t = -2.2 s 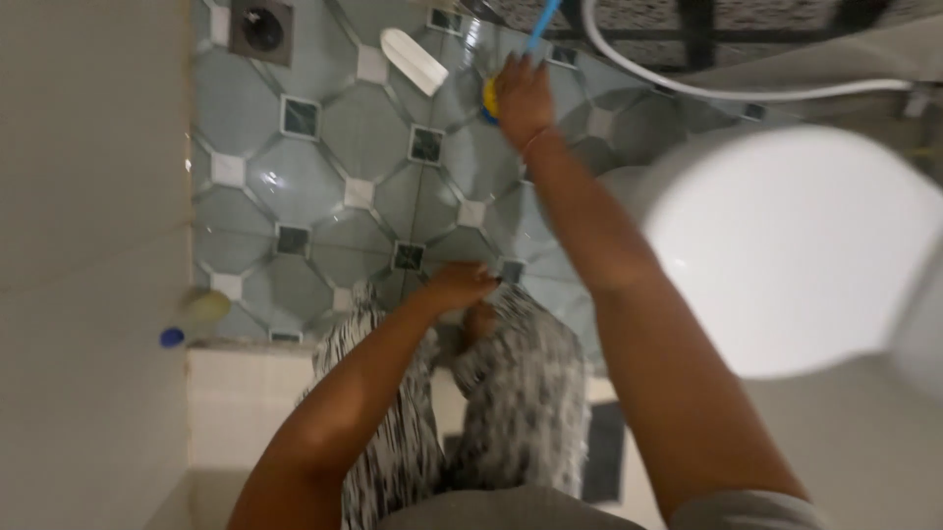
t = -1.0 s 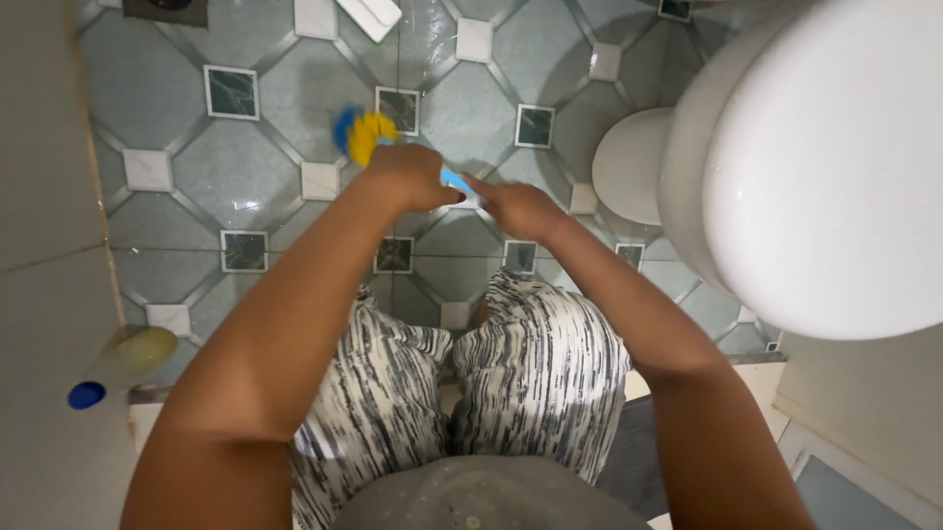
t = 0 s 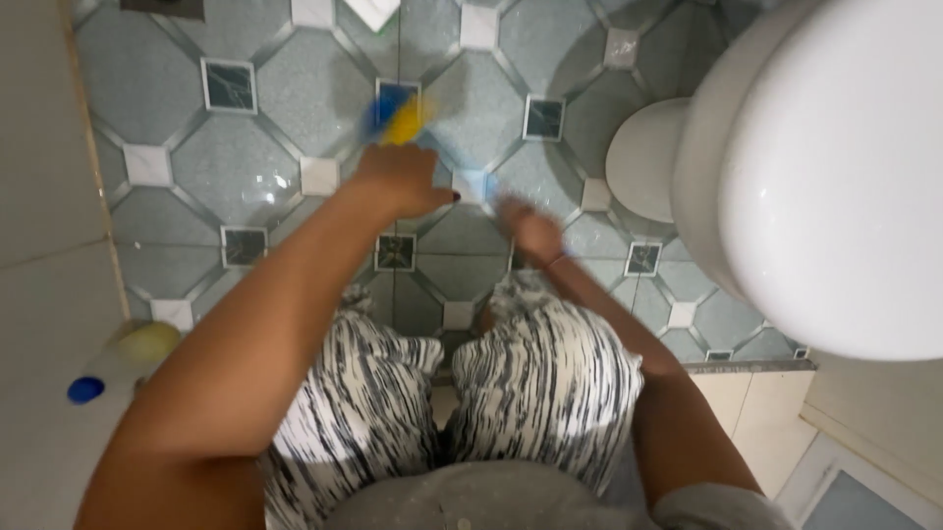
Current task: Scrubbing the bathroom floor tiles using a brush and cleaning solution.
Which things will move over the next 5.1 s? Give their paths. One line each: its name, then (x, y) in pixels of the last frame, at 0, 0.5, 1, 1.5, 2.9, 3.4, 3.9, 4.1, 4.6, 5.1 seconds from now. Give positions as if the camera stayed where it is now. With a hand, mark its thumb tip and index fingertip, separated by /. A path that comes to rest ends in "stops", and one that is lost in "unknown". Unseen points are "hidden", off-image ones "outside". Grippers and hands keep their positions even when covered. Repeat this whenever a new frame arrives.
blue toilet brush with yellow and blue bristles: (449, 159) (490, 99) (564, 85) (607, 82) (527, 55) (576, 100) (548, 85) (441, 118) (517, 67) (512, 62)
white scrub brush with green bristles: (373, 10) (373, 10) (373, 10) (373, 10) (311, 213) (337, 182) (369, 188) (377, 189) (372, 187) (380, 184)
left hand: (454, 198)/(424, 165) (457, 207)/(435, 174) (454, 181)/(428, 150) (401, 95)/(372, 66) (320, 233)/(298, 216) (352, 205)/(325, 183) (380, 215)/(362, 178) (386, 222)/(374, 181) (379, 208)/(363, 172) (385, 204)/(373, 167)
right hand: (527, 210)/(526, 200) (534, 189)/(531, 176) (559, 178)/(564, 170) (577, 156)/(580, 140) (525, 168)/(526, 152) (556, 219)/(555, 203) (541, 198)/(541, 187) (510, 187)/(506, 176) (524, 160)/(521, 132) (524, 154)/(525, 121)

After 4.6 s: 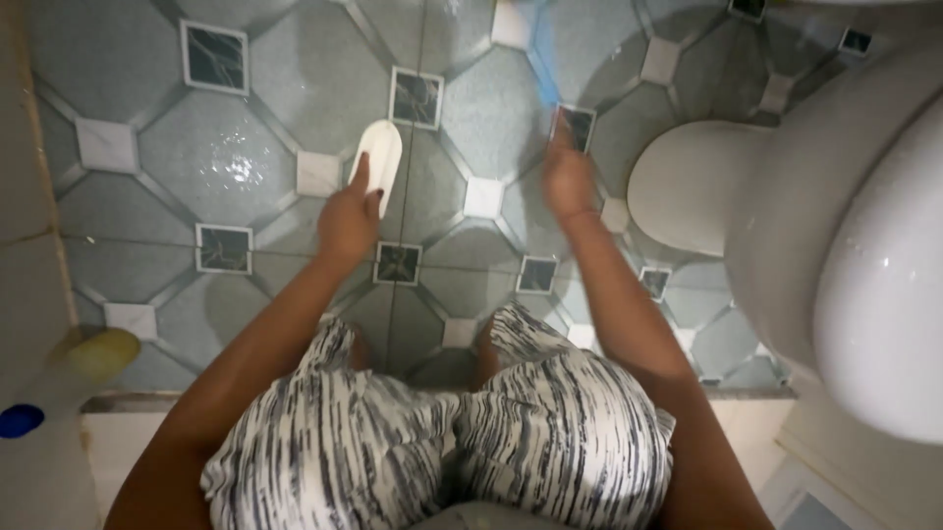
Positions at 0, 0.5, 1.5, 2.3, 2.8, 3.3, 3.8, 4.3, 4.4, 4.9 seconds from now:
blue toilet brush with yellow and blue bristles: (541, 44) (537, 37) (518, 111) (575, 57) (412, 101) (346, 158) (356, 134) (473, 91) (602, 79) (627, 99)
white scrub brush with green bristles: (374, 168) (382, 165) (398, 161) (396, 173) (394, 185) (396, 188) (386, 188) (388, 190) stops
left hand: (378, 191)/(363, 149) (385, 187)/(373, 144) (401, 186)/(385, 138) (399, 200)/(388, 154) (397, 207)/(385, 162) (397, 210)/(387, 167) (391, 212)/(382, 171) stops
right hand: (537, 148)/(536, 118) (539, 141)/(543, 105) (536, 218)/(538, 195) (550, 176)/(549, 162) (491, 174)/(491, 168) (459, 184)/(438, 151) (466, 179)/(464, 167) (524, 183)/(524, 165) (565, 168)/(570, 149) (580, 183)/(593, 165)

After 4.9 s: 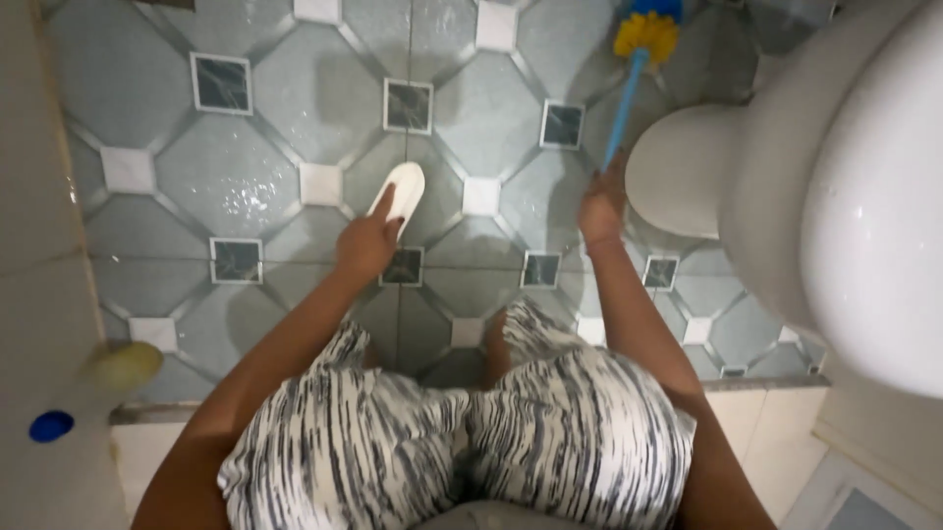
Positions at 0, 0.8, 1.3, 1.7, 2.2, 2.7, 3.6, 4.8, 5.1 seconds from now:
blue toilet brush with yellow and blue bristles: (629, 91) (594, 135) (603, 240) (638, 152) (628, 157) (602, 88) (396, 106) (333, 87) (585, 22)
white scrub brush with green bristles: (396, 200) (396, 188) (397, 184) (393, 189) (393, 190) (390, 198) (384, 199) (342, 186) (342, 183)
left hand: (401, 219)/(391, 178) (399, 209)/(386, 169) (399, 207)/(387, 167) (395, 209)/(384, 168) (395, 214)/(384, 174) (392, 220)/(382, 180) (385, 223)/(373, 183) (352, 206)/(330, 170) (352, 203)/(331, 165)
right hand: (588, 177)/(599, 159) (591, 224)/(601, 204) (584, 319)/(605, 292) (612, 230)/(639, 204) (609, 246)/(637, 215) (596, 164)/(590, 155) (495, 175)/(484, 152) (449, 141)/(429, 105) (601, 123)/(615, 88)

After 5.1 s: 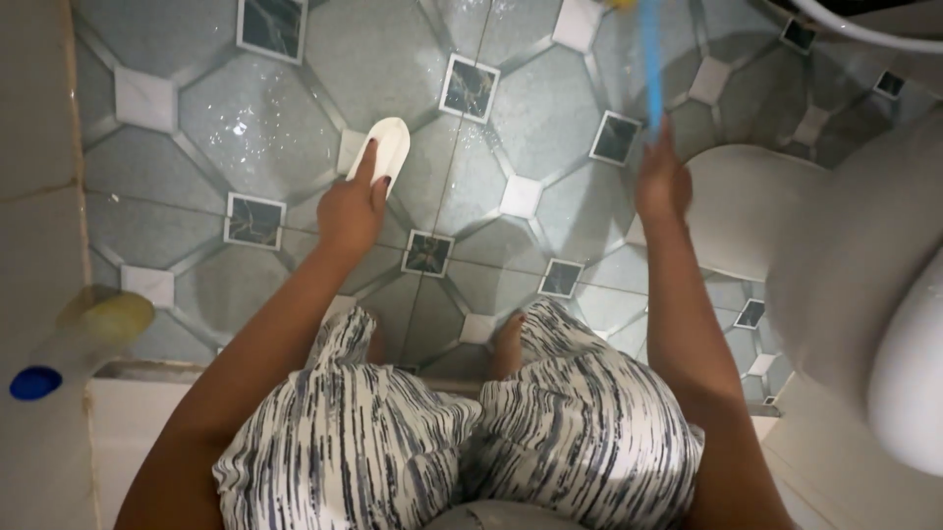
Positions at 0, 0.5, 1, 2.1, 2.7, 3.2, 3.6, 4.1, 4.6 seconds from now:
blue toilet brush with yellow and blue bristles: (650, 44) (526, 65) (574, 85) (555, 91) (676, 107) (664, 102) (506, 115) (521, 110) (497, 117)
white scrub brush with green bristles: (379, 159) (405, 140) (414, 142) (417, 149) (415, 155) (425, 160) (429, 154) stops
left hand: (386, 181)/(371, 138) (409, 169)/(398, 122) (416, 168)/(406, 124) (418, 169)/(410, 125) (416, 172)/(407, 130) (426, 179)/(417, 137) (430, 176)/(422, 135) stops
right hand: (642, 147)/(663, 115) (575, 175)/(574, 162) (603, 197)/(606, 179) (578, 189)/(576, 171) (635, 166)/(655, 144) (623, 174)/(642, 146) (565, 197)/(564, 163) (564, 208)/(575, 174) (560, 204)/(557, 171)

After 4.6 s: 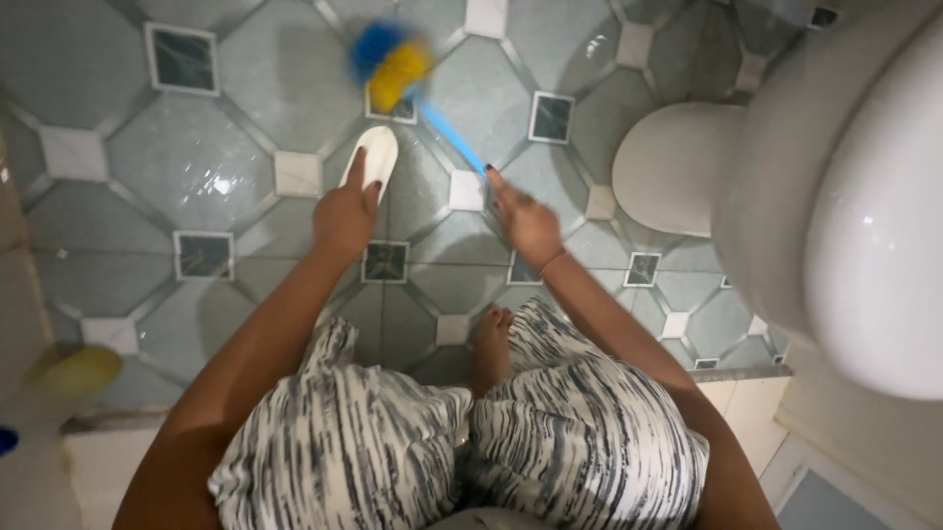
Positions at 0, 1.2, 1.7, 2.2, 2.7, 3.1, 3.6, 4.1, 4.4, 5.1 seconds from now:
blue toilet brush with yellow and blue bristles: (438, 121) (567, 38) (577, 44) (624, 74) (615, 64) (584, 83) (624, 90) (619, 90) (445, 137) (600, 71)
white scrub brush with green bristles: (370, 165) (383, 194) (384, 194) (387, 197) (386, 198) (386, 203) (388, 200) (390, 202) (396, 197) (395, 206)
left hand: (376, 186)/(357, 145) (387, 215)/(376, 175) (388, 215)/(378, 175) (391, 218)/(381, 178) (392, 218)/(382, 177) (391, 221)/(380, 181) (393, 221)/(381, 180) (393, 221)/(382, 181) (402, 218)/(390, 178) (401, 226)/(390, 184)
right hand: (518, 198)/(508, 165) (548, 152)/(553, 113) (550, 153)/(559, 121) (576, 162)/(592, 133) (577, 153)/(590, 124) (562, 183)/(561, 171) (583, 179)/(588, 161) (580, 174)/(596, 151) (524, 197)/(524, 180) (567, 161)/(583, 130)

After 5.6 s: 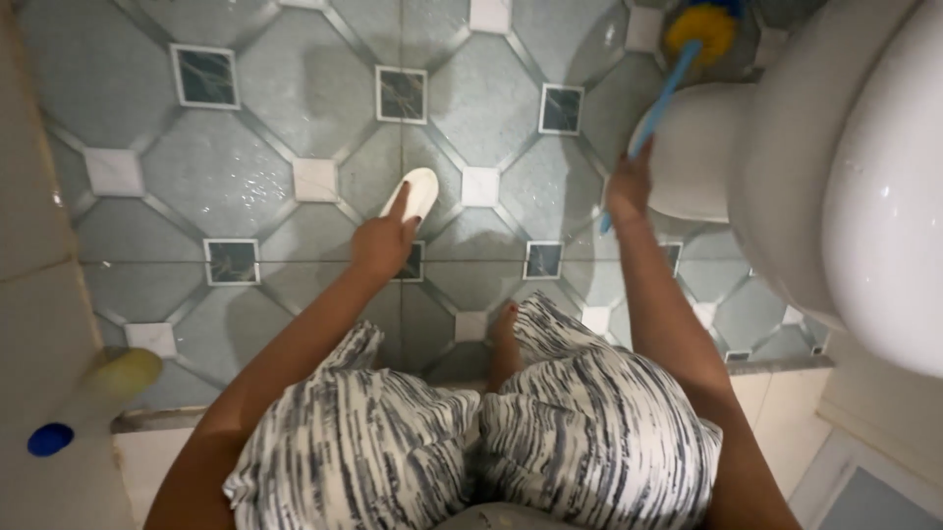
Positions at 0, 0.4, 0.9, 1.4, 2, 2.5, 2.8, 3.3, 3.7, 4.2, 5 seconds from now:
blue toilet brush with yellow and blue bristles: (669, 88) (622, 69) (652, 99) (585, 63) (378, 142) (328, 209) (404, 43) (385, 41) (376, 188) (389, 235) (412, 207)
white scrub brush with green bristles: (410, 203) (386, 196) (363, 181) (397, 208) (402, 220) (400, 232) (360, 208) (289, 208) (277, 171) (392, 168) (621, 52)
left hand: (414, 221)/(401, 182) (395, 210)/(380, 173) (371, 195)/(351, 158) (411, 239)/(410, 196) (415, 254)/(418, 214) (411, 257)/(412, 224) (368, 237)/(350, 197) (293, 220)/(261, 200) (286, 191)/(248, 169) (398, 191)/(378, 162) (416, 235)/(410, 199)
right hand: (612, 160)/(623, 140) (591, 172)/(600, 147) (595, 189)/(603, 180) (555, 155)/(561, 142) (473, 202)/(464, 187) (442, 222)/(416, 210) (440, 115)/(429, 82) (438, 107)/(417, 60) (458, 253)/(437, 218) (431, 231)/(428, 180) (579, 68)/(618, 33)

